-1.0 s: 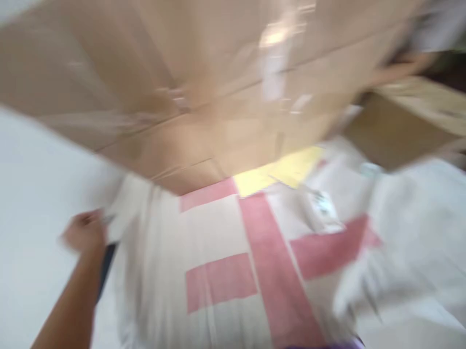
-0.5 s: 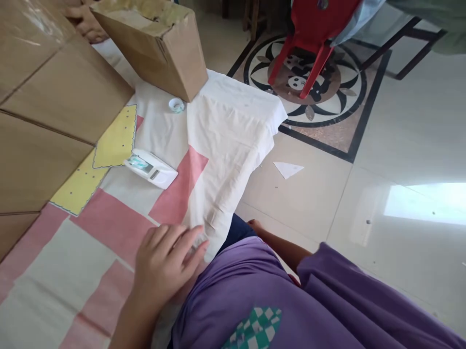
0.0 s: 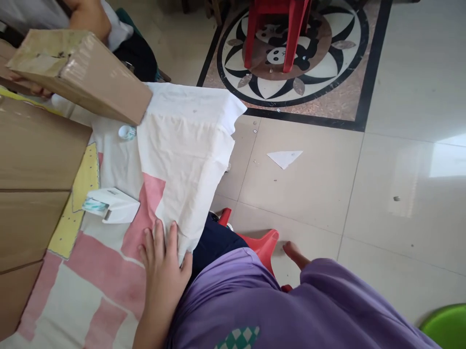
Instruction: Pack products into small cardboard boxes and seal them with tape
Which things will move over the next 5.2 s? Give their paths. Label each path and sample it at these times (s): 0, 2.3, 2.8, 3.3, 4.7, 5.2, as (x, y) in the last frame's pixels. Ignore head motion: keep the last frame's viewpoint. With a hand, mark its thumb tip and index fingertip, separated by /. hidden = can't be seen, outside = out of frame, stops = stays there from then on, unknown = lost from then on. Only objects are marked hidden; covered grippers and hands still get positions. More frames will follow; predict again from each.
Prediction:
crumpled tape scrap: hidden hidden hidden (171, 265) (169, 287) outside
left hand: (183, 246)/(171, 221) (200, 196)/(200, 185) (202, 204)/(191, 178) (119, 323)/(142, 298) (136, 348)/outside outside

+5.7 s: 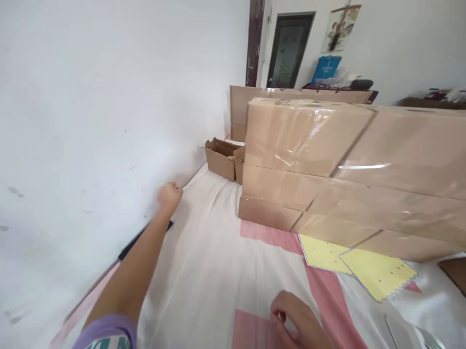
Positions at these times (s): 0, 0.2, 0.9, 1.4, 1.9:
small cardboard box: (221, 159) (221, 159) (214, 150) (208, 151) (209, 148)
left hand: (181, 190)/(181, 193) (211, 184)/(210, 181) (213, 164)/(202, 150) (208, 161)/(209, 152) (210, 164)/(211, 159)
right hand: (267, 303)/(264, 312) (230, 232)/(228, 233) (216, 188)/(218, 184) (229, 164)/(237, 157) (236, 161)/(238, 156)

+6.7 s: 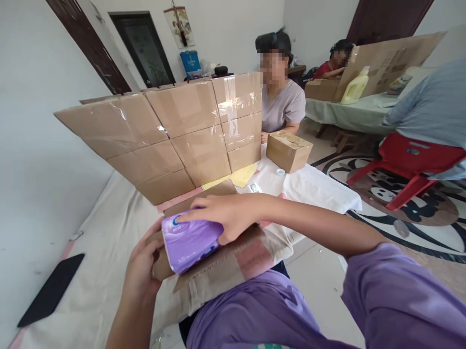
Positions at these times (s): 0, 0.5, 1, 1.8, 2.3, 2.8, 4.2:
small cardboard box: (211, 242) (209, 230) (212, 231) (216, 231) (217, 232) (219, 224) (203, 218)
purple tissue pack: (191, 239) (208, 235) (208, 230) hidden hidden hidden hidden
left hand: (169, 240)/(166, 219) (174, 234)/(170, 213) (159, 225)/(158, 212) (172, 223)/(181, 219) (186, 229)/(186, 224) (206, 244)/(201, 224) (268, 202)/(251, 186)
right hand: (217, 238)/(175, 218) (227, 232)/(214, 230) (209, 228)/(204, 223) (247, 205)/(246, 190) (246, 209)/(239, 193) (286, 193)/(280, 194) (257, 196)/(261, 196)

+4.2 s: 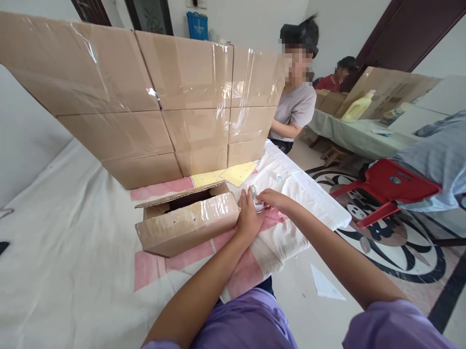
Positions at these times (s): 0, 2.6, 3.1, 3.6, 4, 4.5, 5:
left hand: (265, 208)/(250, 187) (257, 209)/(252, 193) (256, 210)/(252, 194) (258, 211)/(254, 195) stops

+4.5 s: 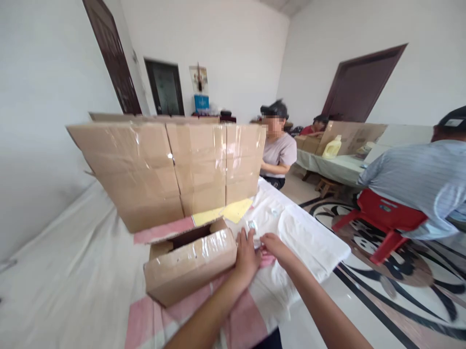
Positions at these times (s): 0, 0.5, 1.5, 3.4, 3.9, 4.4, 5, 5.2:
small cardboard box: (191, 262) (191, 262) (191, 262) (191, 262) (191, 262) (191, 262) (189, 242) (188, 243)
strip of clear tape: hidden (255, 241) hidden (252, 267) (248, 272) (241, 262) (214, 233) (207, 234)
right hand: (258, 237)/(261, 240) (257, 238)/(258, 243) (258, 241)/(260, 253) (255, 267)/(253, 269) (256, 278)/(251, 275) (247, 273)/(242, 278) (220, 227)/(220, 235) (210, 227)/(212, 234)

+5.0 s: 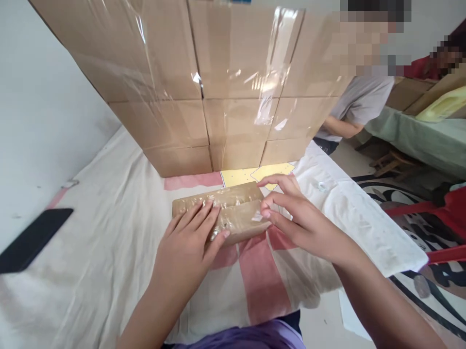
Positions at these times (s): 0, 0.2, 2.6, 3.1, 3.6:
small cardboard box: (221, 213) (220, 213) (438, 307) (352, 159) (308, 136)
strip of clear tape: (258, 215) (244, 209) hidden hidden hidden
left hand: (223, 229)/(219, 205) (228, 238)/(221, 212) unknown
right hand: (268, 210)/(265, 220) (249, 202)/(250, 211) outside (349, 176)/(375, 168) (264, 159)/(267, 154)

